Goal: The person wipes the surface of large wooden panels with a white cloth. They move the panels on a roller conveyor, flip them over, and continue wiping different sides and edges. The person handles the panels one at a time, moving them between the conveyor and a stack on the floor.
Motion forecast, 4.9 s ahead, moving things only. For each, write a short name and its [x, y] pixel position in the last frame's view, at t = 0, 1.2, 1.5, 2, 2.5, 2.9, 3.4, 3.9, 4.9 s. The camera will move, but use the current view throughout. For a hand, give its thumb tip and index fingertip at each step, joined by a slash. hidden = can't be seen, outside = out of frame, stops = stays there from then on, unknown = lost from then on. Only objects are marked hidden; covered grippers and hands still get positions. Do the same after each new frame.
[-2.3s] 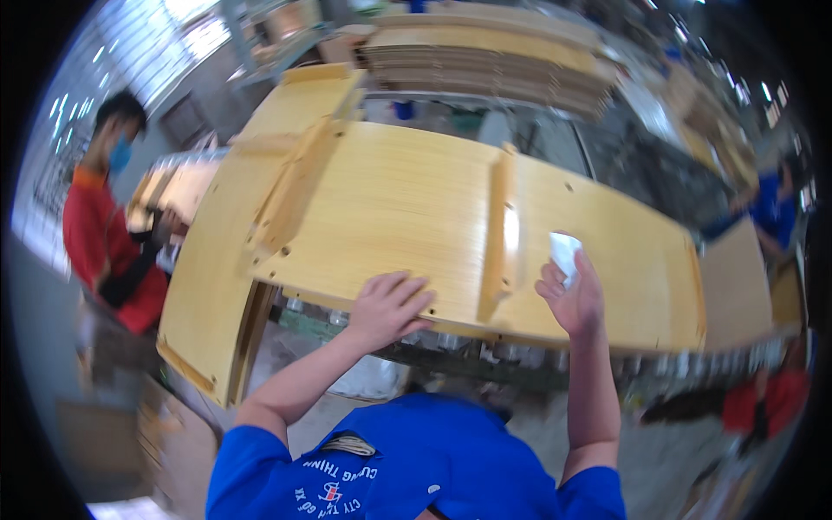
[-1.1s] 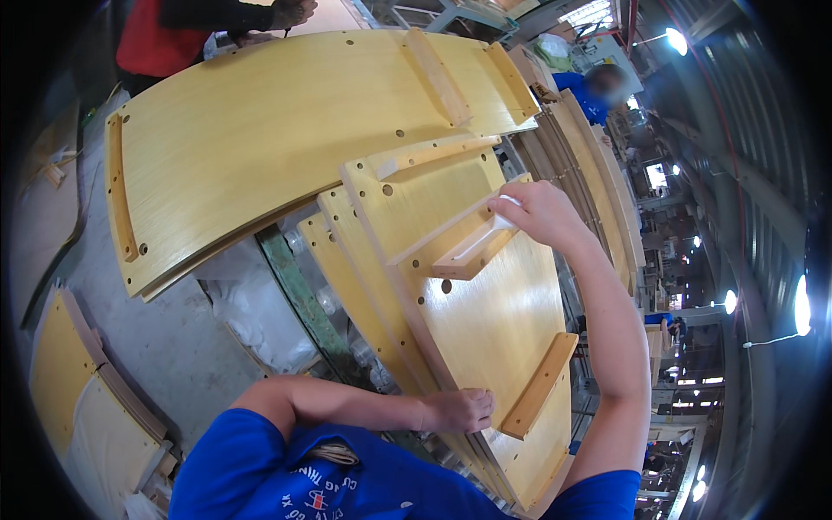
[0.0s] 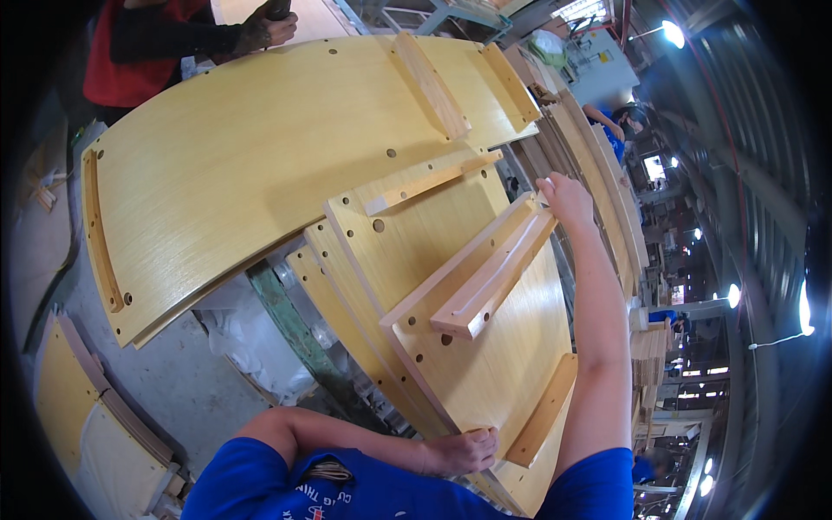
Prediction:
small white cloth-like pouch: [542, 198] [507, 239] [484, 260] [433, 301] [453, 329] [441, 343] [444, 355] [486, 418] [490, 457]
left hand: [478, 459]/[486, 447] [479, 453]/[483, 446] [479, 451]/[481, 446] [479, 452]/[481, 446] [450, 473]/[453, 469] [372, 442]/[370, 437] [350, 434]/[350, 428] [334, 438]/[332, 433] [353, 439]/[352, 433]
right hand: [539, 179]/[550, 187] [500, 223]/[516, 229] [470, 256]/[490, 259] [421, 301]/[447, 301] [431, 328]/[452, 330] [429, 336]/[444, 339] [437, 350]/[447, 351] [479, 412]/[481, 411] [495, 452]/[492, 454]

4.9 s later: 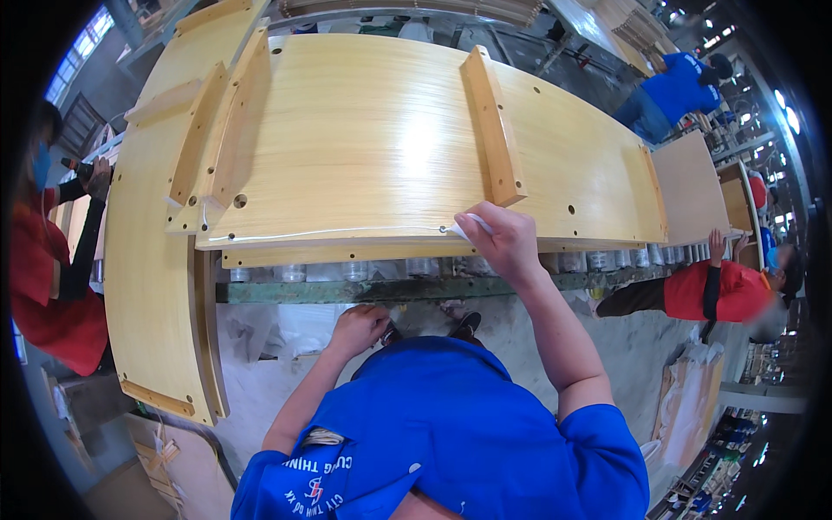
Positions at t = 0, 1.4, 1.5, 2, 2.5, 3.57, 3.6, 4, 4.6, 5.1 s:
small white cloth-like pouch: [469, 227] [599, 238] [606, 238] [638, 242] [641, 242] [663, 245] [662, 245] [670, 261] [563, 358] [563, 373]
left hand: [388, 321]/[386, 316] [447, 315]/[440, 313] [450, 322]/[441, 319] [446, 333]/[433, 338] [462, 318]/[450, 325] [476, 315]/[463, 322] [475, 316]/[463, 323] [484, 311]/[471, 316] [494, 355]/[483, 354] [567, 386]/[564, 370]
right hand: [464, 218]/[472, 221] [602, 228]/[599, 237] [611, 228]/[608, 237] [642, 234]/[637, 239] [645, 234]/[641, 239] [667, 237]/[662, 243] [668, 237]/[663, 242] [676, 262]/[672, 257] [568, 348]/[563, 346] [572, 369]/[567, 366]

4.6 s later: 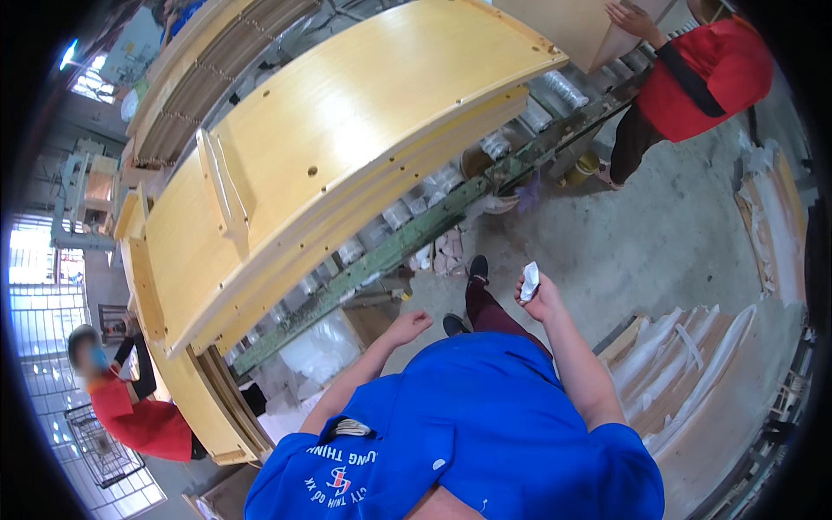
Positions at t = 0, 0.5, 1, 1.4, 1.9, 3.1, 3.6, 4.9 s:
small white cloth-like pouch: [529, 281] [522, 305] [550, 250] [508, 188] hidden hidden hidden hidden
left hand: [435, 320]/[431, 322] [533, 319]/[526, 299] [563, 256]/[556, 249] [516, 182]/[508, 183] [546, 182]/[539, 185] [703, 285]/[690, 283] [685, 277]/[681, 275] [641, 208]/[637, 196]
right hand: [532, 266]/[520, 268] [532, 295]/[524, 293] [651, 325]/[647, 324] [642, 318]/[639, 322] [657, 292]/[652, 302] [714, 297]/[706, 300] [703, 286]/[693, 291] [702, 406]/[698, 412]

